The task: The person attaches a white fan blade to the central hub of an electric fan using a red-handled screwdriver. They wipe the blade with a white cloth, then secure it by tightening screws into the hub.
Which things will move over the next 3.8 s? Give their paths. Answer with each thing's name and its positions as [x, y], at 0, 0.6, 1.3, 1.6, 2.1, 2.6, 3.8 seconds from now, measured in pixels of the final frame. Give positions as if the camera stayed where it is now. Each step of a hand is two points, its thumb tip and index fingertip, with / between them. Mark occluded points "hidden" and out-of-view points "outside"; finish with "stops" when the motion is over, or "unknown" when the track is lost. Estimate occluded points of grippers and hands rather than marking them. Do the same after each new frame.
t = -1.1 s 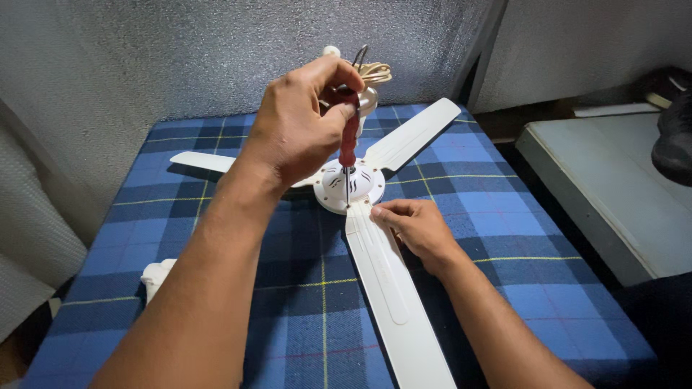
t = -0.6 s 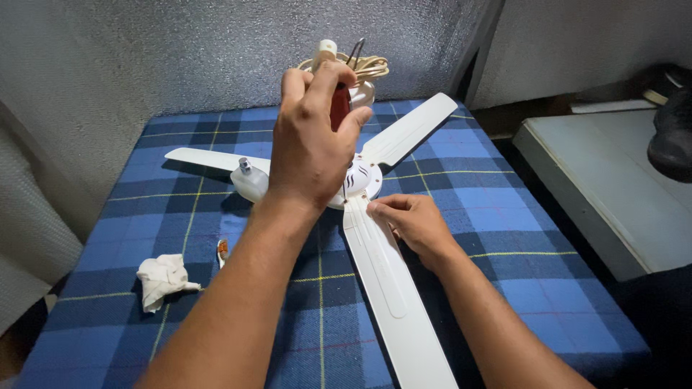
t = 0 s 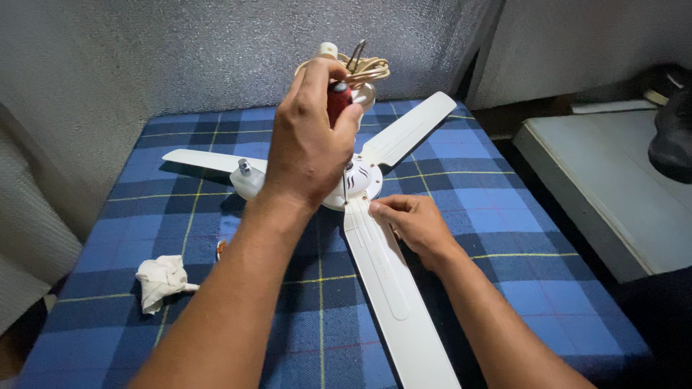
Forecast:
red-handled screwdriver: [341, 121] [345, 128] [346, 123] [345, 122] [281, 221] [303, 295] [192, 244]
white three-blade electric fan: [357, 178] [358, 177] [357, 177] [357, 177] [350, 176] [349, 171] [342, 165]
small translucent pump bottle: [248, 179] [248, 179] [248, 179] [248, 179] [248, 179] [248, 179] [211, 215]
left hand: [354, 102]/[343, 78] [364, 97]/[353, 82] [368, 96]/[352, 90] [371, 90]/[356, 82] [285, 148]/[271, 157] [301, 227]/[285, 215] [241, 202]/[224, 172]
right hand: [373, 207]/[369, 209] [372, 206]/[367, 211] [371, 205]/[367, 209] [371, 204]/[367, 208] [367, 214]/[382, 201] [375, 200]/[373, 182] [354, 195]/[357, 183]

